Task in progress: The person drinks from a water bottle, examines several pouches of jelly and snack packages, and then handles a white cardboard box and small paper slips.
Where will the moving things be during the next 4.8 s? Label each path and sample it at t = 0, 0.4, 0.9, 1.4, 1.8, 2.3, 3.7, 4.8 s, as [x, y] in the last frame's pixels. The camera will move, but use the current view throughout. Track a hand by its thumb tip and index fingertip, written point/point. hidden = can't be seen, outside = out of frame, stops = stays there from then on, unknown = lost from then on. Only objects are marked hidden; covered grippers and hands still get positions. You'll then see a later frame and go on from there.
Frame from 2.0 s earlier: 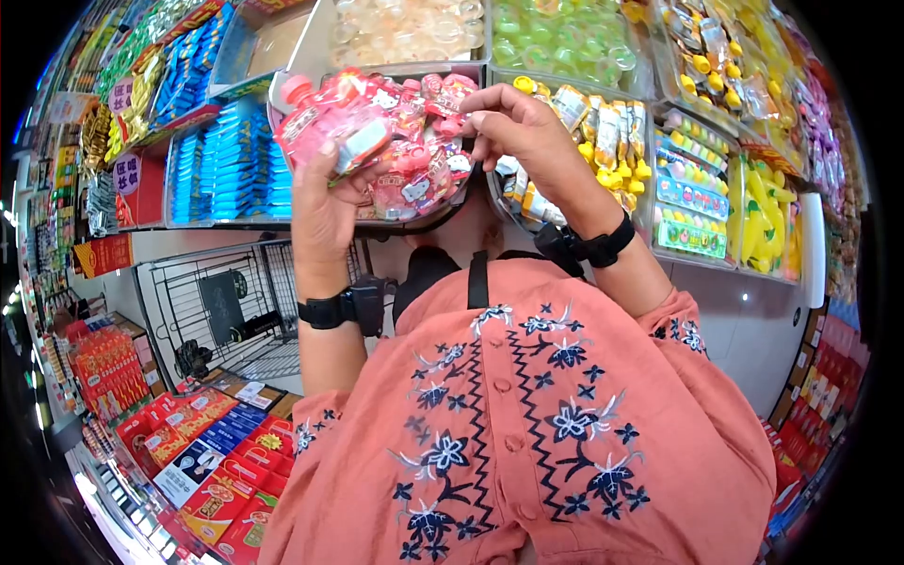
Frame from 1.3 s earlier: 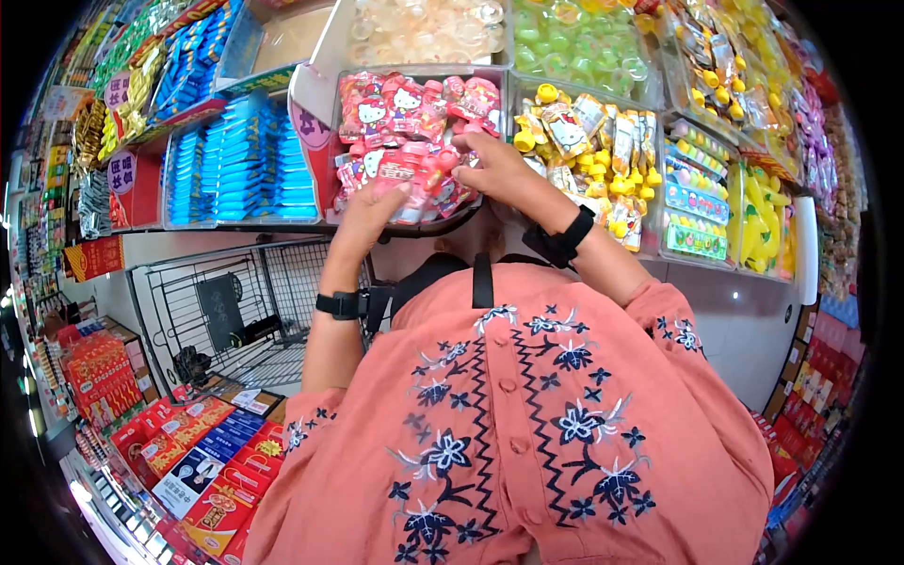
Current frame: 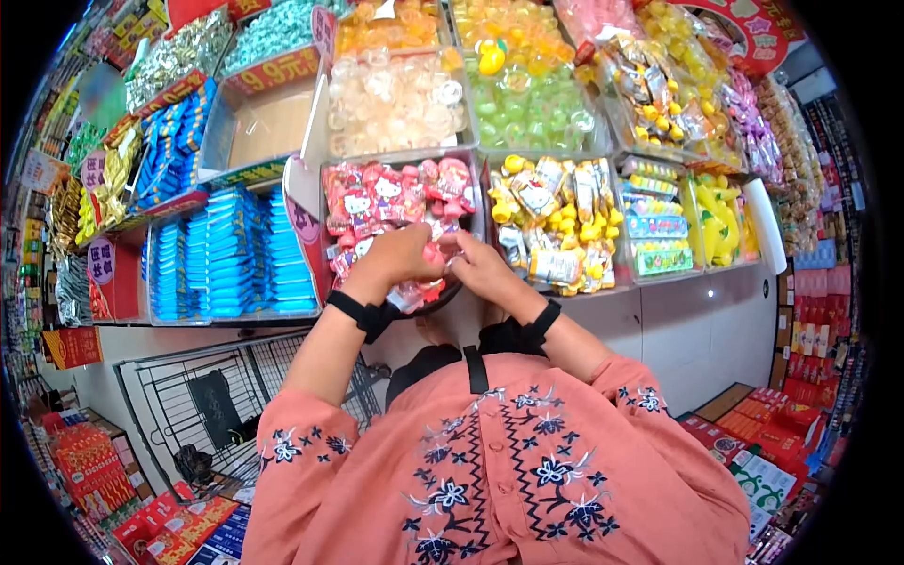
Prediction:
bunch of pink Hello Kitty jelly pouches: [418, 275] [421, 274] [408, 262] [345, 289] [266, 314] [254, 348] [332, 375] hidden
left hand: [445, 271]/[423, 243] [437, 265]/[424, 246] [416, 263]/[398, 248] [345, 288]/[329, 279] [250, 317]/[245, 315] [235, 351]/[236, 354] [331, 359]/[328, 359] [377, 230]/[345, 214]
right hand: [456, 260]/[442, 239] [461, 243]/[451, 234] [451, 229]/[444, 221] [429, 236]/[424, 228] [418, 254]/[413, 233] [398, 279]/[399, 263] [418, 262]/[423, 253] [427, 272]/[434, 256]

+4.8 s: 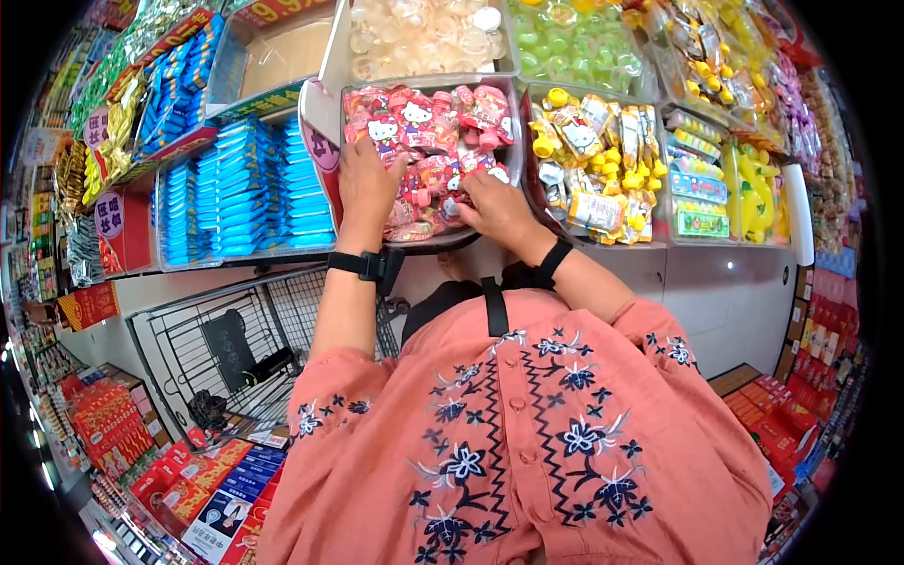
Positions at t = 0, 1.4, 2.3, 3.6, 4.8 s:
bunch of pink Hello Kitty jelly pouches: [381, 136] [407, 140] [341, 302] hidden [350, 295]
left hand: [405, 158]/[369, 140] [410, 156]/[397, 142] [336, 300]/[332, 297] [429, 185]/[406, 153] [405, 212]/[405, 168]

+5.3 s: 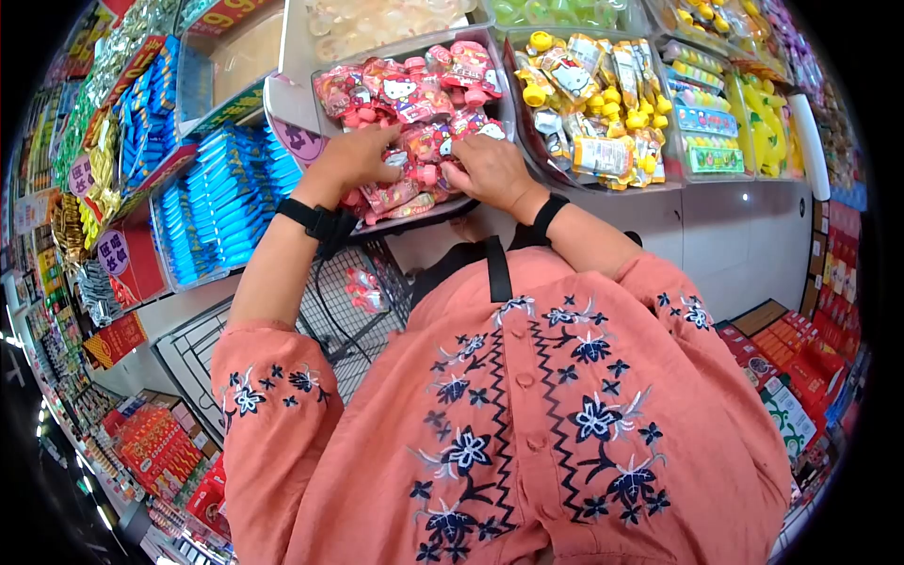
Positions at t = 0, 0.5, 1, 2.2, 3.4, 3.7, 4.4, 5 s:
bunch of pink Hello Kitty jelly pouches: [394, 167] [396, 174] [371, 161] [356, 285] [354, 301] stops
bunch of pink Hello Kitty jelly pouches: hidden hidden hidden [359, 215] [359, 215] [359, 215] [379, 199] [400, 187]
bunch of pink Hello Kitty jelly pouches: hidden hidden hidden [400, 205] [400, 205] [400, 205] [412, 191] [440, 168]
left hand: [396, 177]/[396, 133] [401, 201]/[401, 153] [374, 170]/[370, 116] [360, 296]/[348, 297] [360, 212]/[337, 184] [373, 187]/[368, 171] [400, 207]/[391, 171] [393, 187]/[391, 183]

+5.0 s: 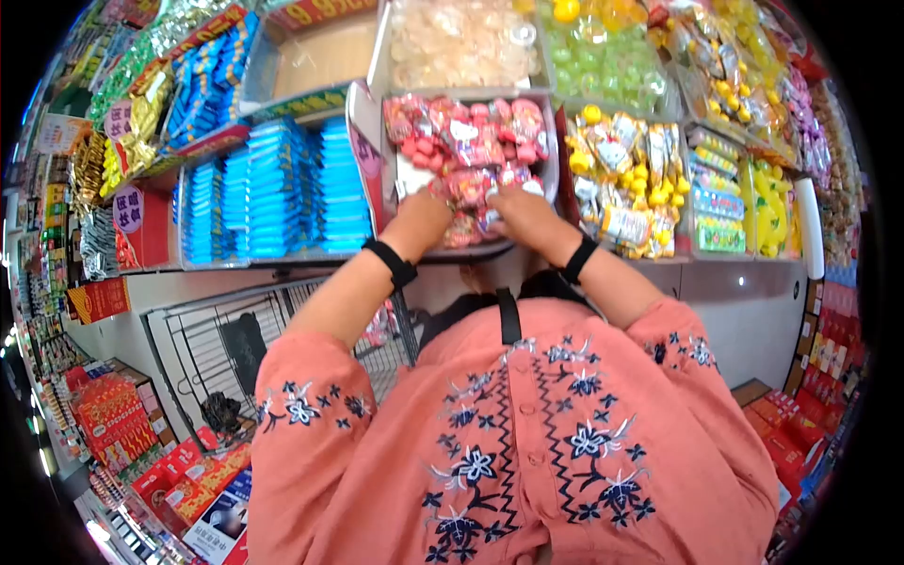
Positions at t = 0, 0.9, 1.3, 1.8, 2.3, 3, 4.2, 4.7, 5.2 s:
bunch of pink Hello Kitty jelly pouches: [452, 219] [310, 296] [341, 332] [360, 312] hidden hidden hidden hidden hidden
bunch of pink Hello Kitty jelly pouches: [483, 212] [391, 270] [372, 313] [382, 308] hidden hidden hidden hidden hidden
bunch of pink Hello Kitty jelly pouches: [487, 184] [487, 184] [487, 184] [487, 184] [483, 193] [481, 196] [484, 221] stops
left hand: [434, 220]/[433, 216] [322, 311]/[315, 305] [352, 329]/[345, 337] [372, 331]/[367, 332] [454, 187]/[431, 177] [467, 177]/[435, 178] [463, 183]/[439, 190] [437, 165]/[441, 184] [457, 154]/[454, 172]
right hand: [497, 224]/[492, 205] [374, 261]/[379, 250] [362, 311]/[364, 310] [420, 268]/[423, 274] [513, 182]/[525, 167] [495, 198]/[516, 174] [477, 189]/[480, 188] [478, 174]/[467, 184] [487, 154]/[480, 165]

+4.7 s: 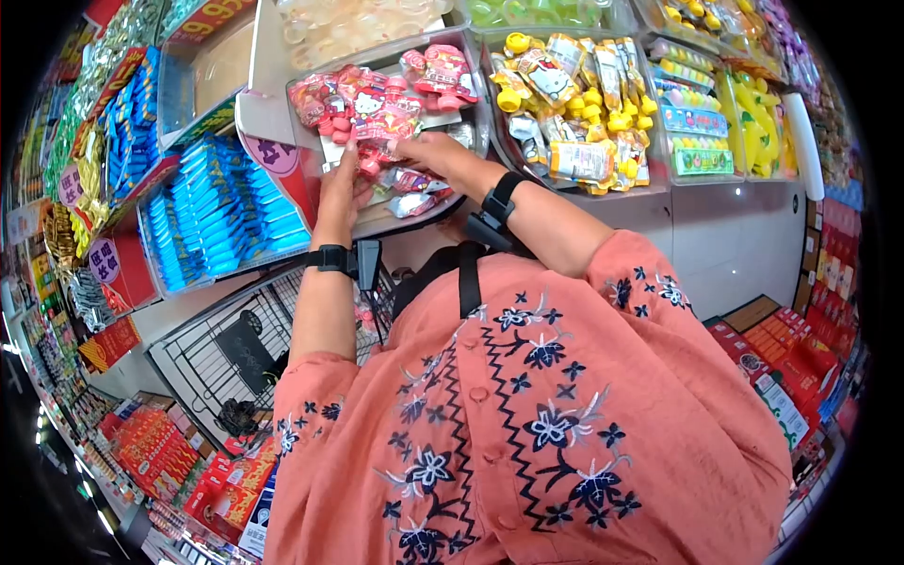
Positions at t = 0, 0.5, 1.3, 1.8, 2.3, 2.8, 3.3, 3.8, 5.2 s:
bunch of pink Hello Kitty jelly pouches: [383, 120] [384, 114] [321, 162] [267, 292] [334, 314] [337, 296] stops
bunch of pink Hello Kitty jelly pouches: [417, 192] [417, 192] [417, 192] [417, 192] [417, 192] [410, 187] [413, 185] [410, 192] [334, 315]
left hand: [351, 143]/[367, 157] [366, 126]/[377, 141] [281, 178]/[295, 149] [251, 318]/[261, 287] [309, 320]/[319, 311] [294, 295]/[288, 290] [418, 186]/[384, 173] [408, 177]/[398, 190] [353, 322]/[343, 318]
right hand: [389, 143]/[385, 154] [399, 116]/[400, 128] [334, 193]/[325, 155] [291, 322]/[281, 290] [379, 168]/[389, 162] [431, 186]/[425, 154] [418, 186]/[428, 158] [412, 183]/[424, 175] [432, 100]/[436, 69]

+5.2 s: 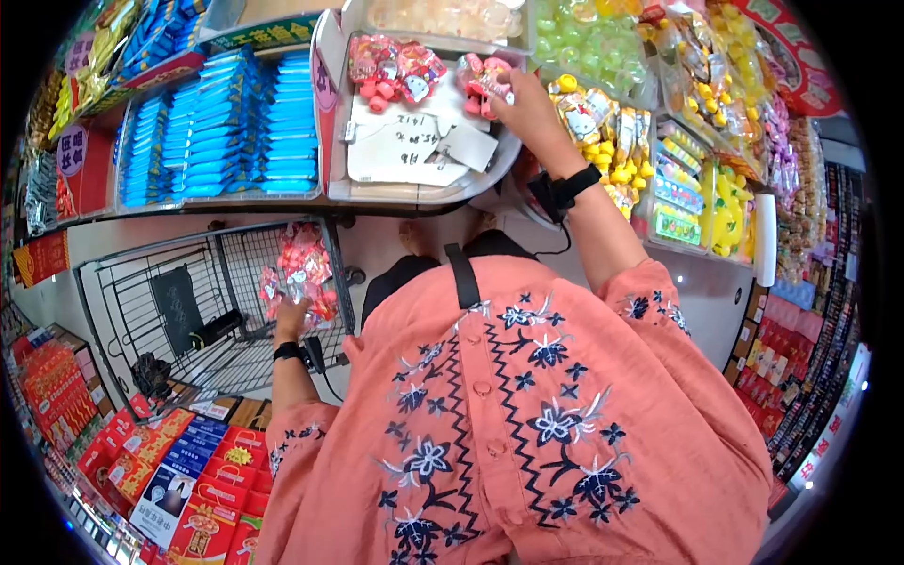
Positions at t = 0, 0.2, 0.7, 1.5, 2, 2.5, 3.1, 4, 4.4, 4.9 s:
bunch of pink Hello Kitty jelly pouches: [395, 69] [395, 69] [395, 69] [400, 69] [400, 70] [423, 95] [416, 121] [416, 127] [414, 133] [400, 133]
left hand: [307, 300]/[295, 294] [312, 294]/[302, 290] [333, 212]/[334, 201] [401, 100]/[382, 79] [406, 102]/[386, 81] [418, 106]/[405, 103] [429, 117]/[401, 118] [426, 122]/[412, 124] [426, 130]/[410, 129] [414, 140]/[395, 131]
right hand: [490, 100]/[502, 77] [483, 105]/[499, 77] [472, 99]/[477, 63] [510, 112]/[515, 86] [512, 124]/[511, 102] [483, 116]/[484, 92] [441, 111]/[434, 105] [439, 134]/[431, 117] [432, 129]/[421, 122] [437, 144]/[420, 132]

